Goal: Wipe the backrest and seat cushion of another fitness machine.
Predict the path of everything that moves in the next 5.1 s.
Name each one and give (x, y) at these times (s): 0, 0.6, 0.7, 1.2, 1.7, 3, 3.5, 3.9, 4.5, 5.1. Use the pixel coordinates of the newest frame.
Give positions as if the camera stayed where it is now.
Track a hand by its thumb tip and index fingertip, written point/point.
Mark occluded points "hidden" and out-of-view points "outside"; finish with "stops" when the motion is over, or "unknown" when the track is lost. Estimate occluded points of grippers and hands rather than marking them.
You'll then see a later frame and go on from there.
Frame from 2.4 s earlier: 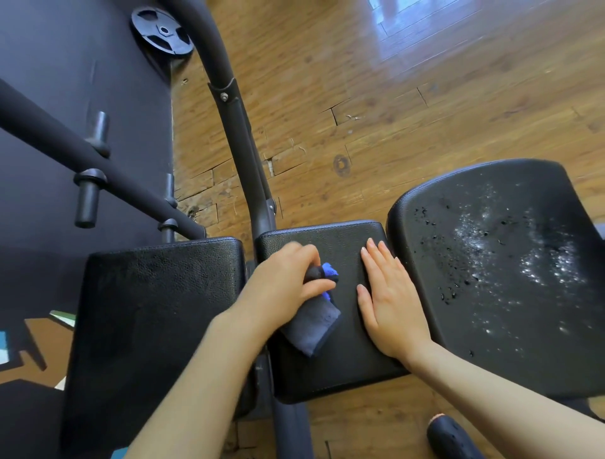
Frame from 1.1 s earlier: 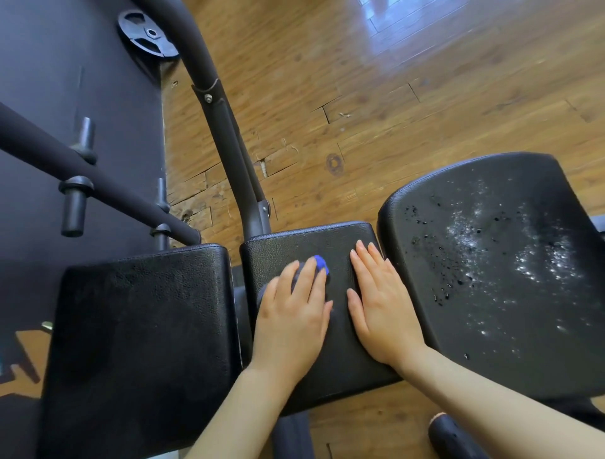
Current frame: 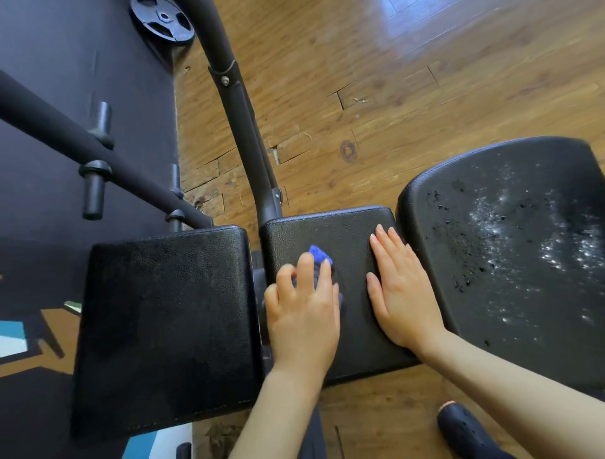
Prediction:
gray and blue cleaning cloth: (312, 276) (313, 265) (309, 278) (318, 299) (321, 271) (337, 228) (372, 229) (437, 237) (438, 187) (448, 191)
left hand: (327, 289)/(318, 267) (324, 280)/(316, 260) (319, 295)/(314, 269) (330, 316)/(329, 290) (332, 287)/(324, 262) (365, 231)/(345, 200) (401, 233)/(394, 217) (484, 251)/(464, 221) (471, 200)/(451, 175) (480, 212)/(464, 180)
right hand: (370, 271)/(374, 238) (370, 271)/(373, 237) (370, 271)/(373, 238) (370, 270)/(373, 236) (371, 270)/(374, 235) (414, 273)/(408, 237) (501, 260)/(500, 226) (510, 248)/(508, 218) (508, 246)/(501, 217) (506, 250)/(502, 218)

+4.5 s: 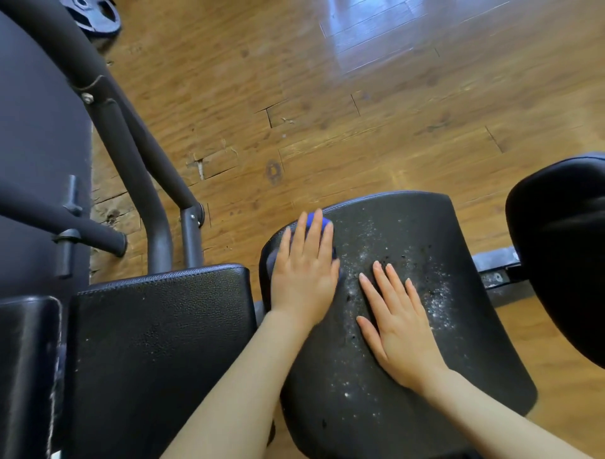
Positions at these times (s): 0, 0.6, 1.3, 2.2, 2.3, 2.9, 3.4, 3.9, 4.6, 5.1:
gray and blue cleaning cloth: (304, 241) (313, 246) (312, 285) (336, 321) (316, 264) (349, 295) (355, 329) (353, 326) (367, 307) (367, 284)
left hand: (332, 259)/(320, 228) (339, 272)/(330, 234) (333, 304)/(327, 265) (350, 346)/(352, 304) (340, 281)/(334, 243) (378, 329)/(376, 285) (382, 363)/(385, 317) (380, 365)/(386, 317) (339, 267)/(341, 230) (320, 267)/(313, 234)
right hand: (360, 311)/(363, 275) (361, 314)/(363, 276) (361, 314)/(363, 276) (423, 325)/(426, 291) (423, 332)/(426, 297) (411, 336)/(412, 303) (410, 337)/(411, 304) (412, 338)/(412, 303) (389, 296)/(400, 257) (348, 287)/(368, 251)

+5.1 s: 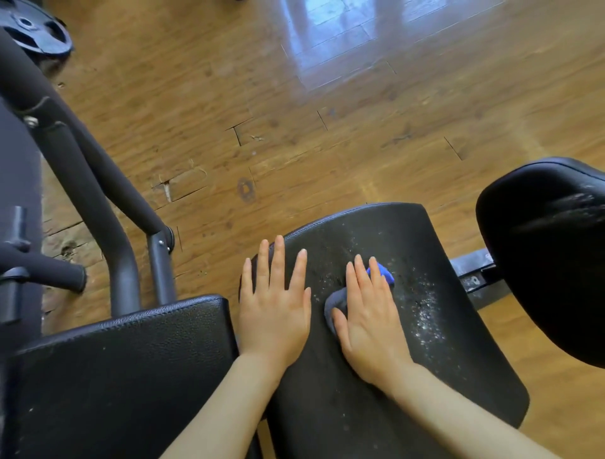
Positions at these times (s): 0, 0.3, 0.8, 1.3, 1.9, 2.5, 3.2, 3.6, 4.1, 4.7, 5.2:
gray and blue cleaning cloth: (354, 301) (352, 281) (350, 294) (349, 293) (370, 285) (370, 241) (398, 260) (393, 227) (405, 231) (423, 265) (420, 274)
left hand: (303, 288)/(293, 253) (305, 285)/(297, 252) (304, 286)/(297, 252) (303, 285)/(296, 252) (304, 284)/(297, 251) (303, 285)/(296, 251) (304, 284)/(296, 251) (304, 283)/(296, 251) (304, 282)/(296, 250) (304, 284)/(296, 251) (322, 276)/(319, 246)
right hand: (334, 306)/(351, 266) (339, 297)/(367, 253) (341, 314)/(353, 264) (339, 317)/(350, 266) (358, 303)/(377, 254) (357, 252)/(382, 214) (382, 266)/(413, 230) (380, 230)/(411, 205) (393, 233)/(422, 210) (410, 266)/(439, 235) (405, 283)/(430, 244)

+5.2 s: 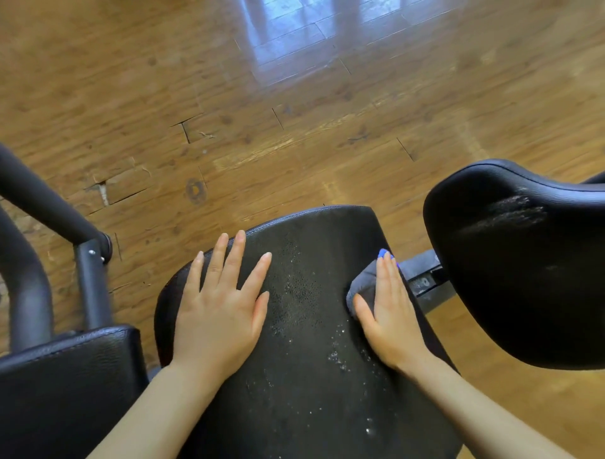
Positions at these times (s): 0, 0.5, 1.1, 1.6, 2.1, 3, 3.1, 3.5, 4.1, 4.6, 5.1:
gray and blue cleaning cloth: (369, 283) (380, 295) (346, 285) (290, 297) (268, 288) (260, 353) (252, 346) (243, 315) (322, 387) (367, 376) (375, 393)
left hand: (260, 292)/(259, 258) (266, 291)/(267, 258) (263, 288)/(266, 256) (224, 298)/(236, 261) (215, 294)/(235, 262) (216, 293)/(236, 261) (216, 290)/(233, 259) (221, 285)/(225, 250) (266, 303)/(262, 266) (291, 313)/(296, 280) (317, 324)/(310, 289)
right hand: (353, 294)/(379, 250) (368, 311)/(386, 262) (331, 304)/(354, 249) (275, 317)/(297, 261) (254, 309)/(274, 253) (250, 379)/(257, 312) (244, 376)/(251, 311) (238, 337)/(242, 282) (308, 400)/(328, 343) (342, 390)/(346, 335) (362, 418)/(379, 348)

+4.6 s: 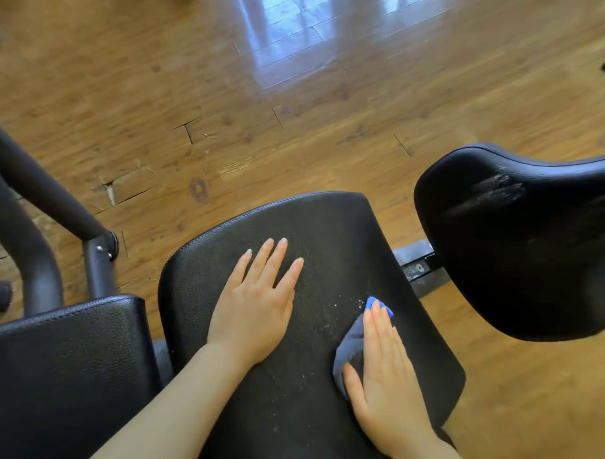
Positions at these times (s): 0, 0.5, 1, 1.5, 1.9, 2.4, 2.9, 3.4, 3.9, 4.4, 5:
gray and blue cleaning cloth: (356, 345) (364, 361) (370, 362) (363, 353) (348, 331) (382, 350) (415, 350) (413, 339) (365, 330) (353, 366) (337, 349)
left hand: (285, 289)/(290, 260) (310, 299)/(304, 268) (325, 321)/(321, 289) (291, 332)/(287, 296) (292, 334)/(289, 297) (333, 333)/(327, 298) (351, 332)/(347, 299) (351, 331)/(347, 298) (312, 340)/(312, 305) (294, 348)/(295, 309) (295, 347)/(297, 308)
right hand: (333, 359)/(337, 309) (351, 383)/(368, 322) (353, 373)/(376, 317) (356, 373)/(362, 310) (341, 352)/(347, 293) (377, 370)/(384, 307) (409, 367)/(407, 310) (413, 356)/(409, 302) (363, 348)/(360, 293) (350, 395)/(343, 330) (333, 360)/(327, 306)

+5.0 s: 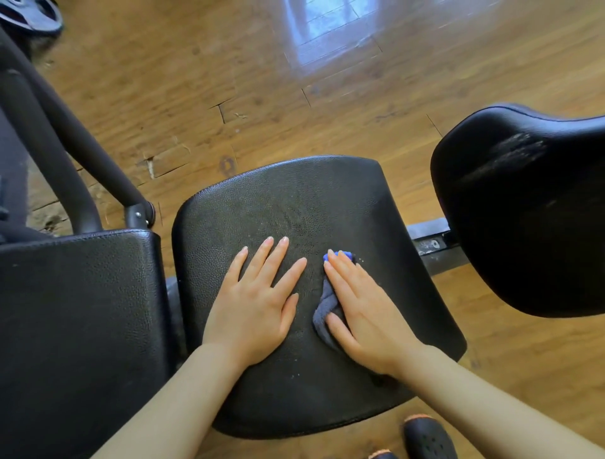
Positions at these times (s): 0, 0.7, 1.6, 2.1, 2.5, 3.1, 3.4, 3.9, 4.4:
gray and blue cleaning cloth: (330, 299) (347, 302) (378, 293) (369, 313) (354, 279) (350, 306) (329, 278) (312, 274) (272, 309)
left hand: (291, 293)/(296, 260) (267, 292)/(265, 257) (268, 291)/(271, 259) (269, 290)/(273, 259) (276, 290)/(277, 255) (274, 291)/(275, 254) (275, 286)/(277, 251) (277, 284)/(279, 251) (241, 290)/(250, 258)
right hand: (324, 308)/(324, 260) (342, 283)/(333, 282) (390, 315)/(354, 287) (374, 310)/(372, 271) (341, 269)/(359, 242) (344, 301)/(351, 262) (329, 274)/(332, 243) (309, 274)/(321, 238) (271, 317)/(277, 282)

